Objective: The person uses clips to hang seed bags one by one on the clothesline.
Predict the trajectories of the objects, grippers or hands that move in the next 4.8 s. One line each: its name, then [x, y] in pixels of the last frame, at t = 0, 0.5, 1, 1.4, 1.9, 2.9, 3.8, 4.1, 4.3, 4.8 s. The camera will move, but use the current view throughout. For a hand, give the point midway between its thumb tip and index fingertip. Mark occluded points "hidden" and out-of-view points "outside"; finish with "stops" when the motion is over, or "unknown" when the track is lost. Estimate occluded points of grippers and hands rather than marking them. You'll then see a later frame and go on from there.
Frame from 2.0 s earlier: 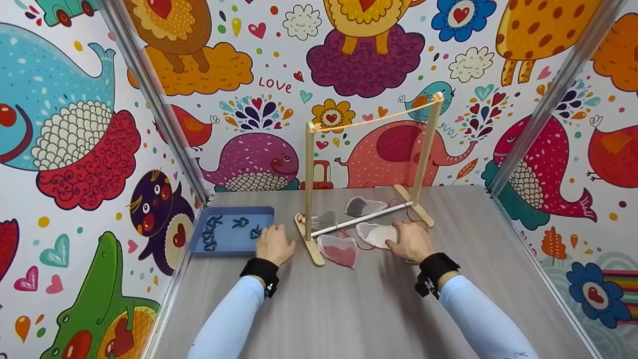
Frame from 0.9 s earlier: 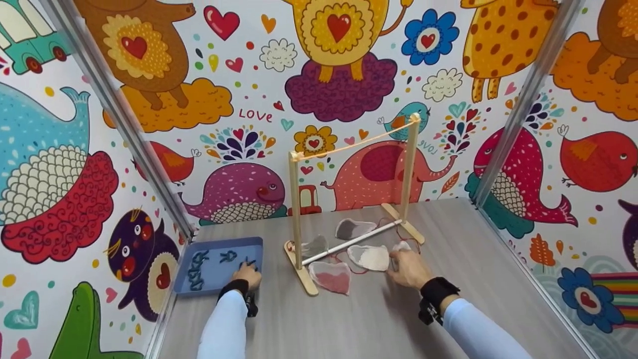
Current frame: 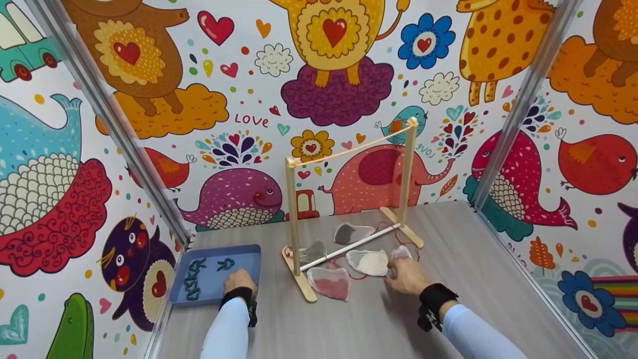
pink seed bag: [329, 283] [329, 283] [329, 283] [329, 283] [329, 283] [344, 289] [313, 174] [313, 183] stops
green clip: [260, 268] [271, 257] [334, 264] [344, 263] [354, 267] [360, 271] [340, 223] [336, 166] [326, 161] [320, 165]
left hand: [247, 286] [276, 265] [339, 280] [328, 266] [321, 288] [325, 278] [308, 162] stops
right hand: [387, 279] [374, 273] [340, 272] [352, 270] [365, 277] [371, 280] [355, 230] [351, 180] [342, 168] [333, 172]

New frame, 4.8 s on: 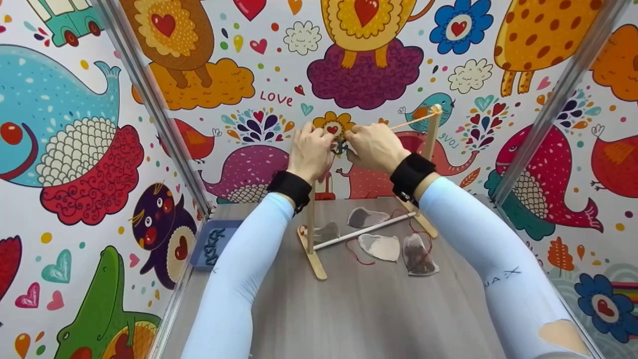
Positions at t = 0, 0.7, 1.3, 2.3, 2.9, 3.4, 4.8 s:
pink seed bag: [330, 166] [348, 181] stops
green clip: [340, 146] [350, 164] stops
green clip: [210, 259] [210, 259] [210, 259] hidden hidden [264, 247] [365, 254]
left hand: [330, 146] [237, 205] [235, 263] [249, 265] [254, 264] [266, 254] unknown
right hand: [353, 153] [392, 212] [406, 244] [396, 255] [387, 257] [384, 259] [377, 270]

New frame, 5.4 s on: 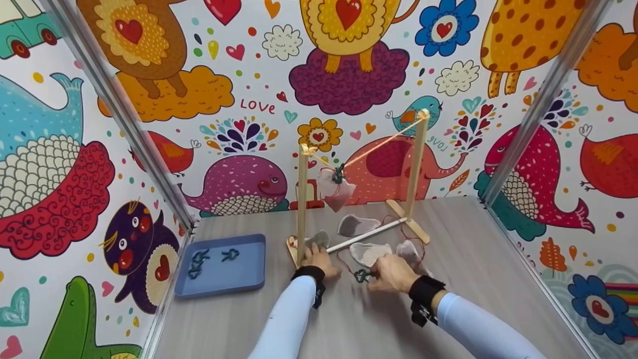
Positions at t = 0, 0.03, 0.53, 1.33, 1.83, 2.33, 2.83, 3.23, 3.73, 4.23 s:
gray-green seed bag: [317, 240] [317, 240] [334, 252] [351, 265] [362, 172] [354, 179] [357, 187] [352, 197] [356, 192] [356, 192]
green clip: [362, 275] [362, 275] [365, 275] [372, 291] [363, 272] [373, 192] [362, 169] [359, 174] stops
left hand: [331, 265] [331, 265] [340, 256] [356, 250] [355, 169] [345, 169] [350, 174] [348, 171] [244, 223] [251, 289]
right hand: [372, 287] [373, 287] [380, 287] [388, 296] [376, 282] [384, 208] [378, 173] [373, 179] [400, 219] [398, 242]

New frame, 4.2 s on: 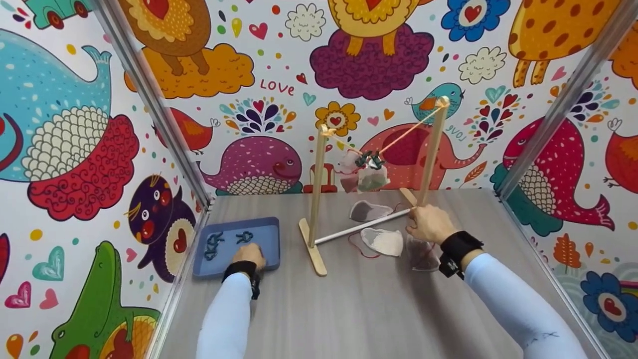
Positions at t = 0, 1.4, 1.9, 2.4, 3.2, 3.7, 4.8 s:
green clip: [244, 237] hidden [318, 234] [369, 232] [390, 236] [391, 242] [391, 248]
left hand: [263, 265] [273, 263] [320, 235] [366, 227] [362, 268] [367, 274] [355, 270]
right hand: [409, 229] [405, 253] [390, 253] [373, 243] [400, 248] [401, 254] [405, 258]

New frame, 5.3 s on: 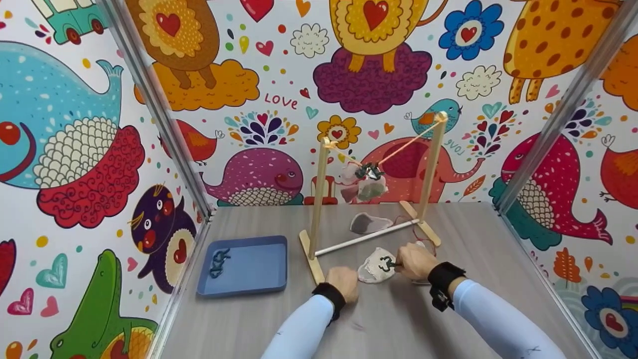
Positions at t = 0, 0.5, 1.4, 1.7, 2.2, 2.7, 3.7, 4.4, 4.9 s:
white seed bag: [376, 266] [377, 271] [346, 184] [345, 179] [343, 182] stops
green clip: [387, 263] [389, 261] [366, 233] [375, 186] [353, 163] stops
left hand: [351, 291] [362, 286] [343, 159] [341, 154] [342, 158] [333, 159] [240, 276] [265, 275] [297, 255]
right hand: [401, 275] [402, 272] [376, 245] [372, 200] [363, 170] [366, 176] [408, 251] [404, 257] [394, 252]

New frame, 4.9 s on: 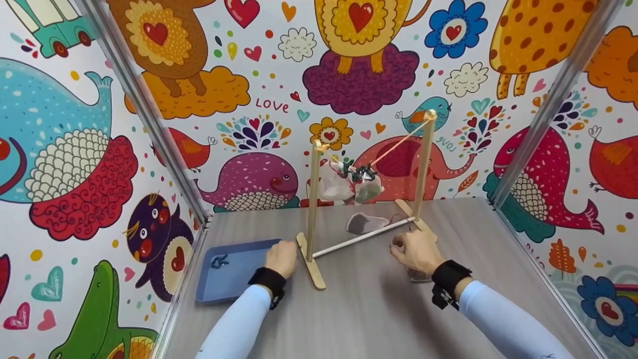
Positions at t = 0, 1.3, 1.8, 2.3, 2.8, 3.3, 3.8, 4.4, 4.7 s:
brown seed bag: [419, 271] [419, 271] [419, 271] [413, 263] [379, 281] [368, 293] [378, 244] [390, 179] [383, 180]
green clip: hidden [390, 232] [399, 237] [405, 242] [396, 248] [394, 247] [401, 248] [402, 239] [400, 223]
left hand: [294, 258] [382, 254] [406, 301] [418, 305] [392, 298] [372, 278] unknown
right hand: [390, 251] [401, 244] [413, 250] [419, 254] [409, 259] [406, 259] [415, 259] [415, 249] [411, 230]

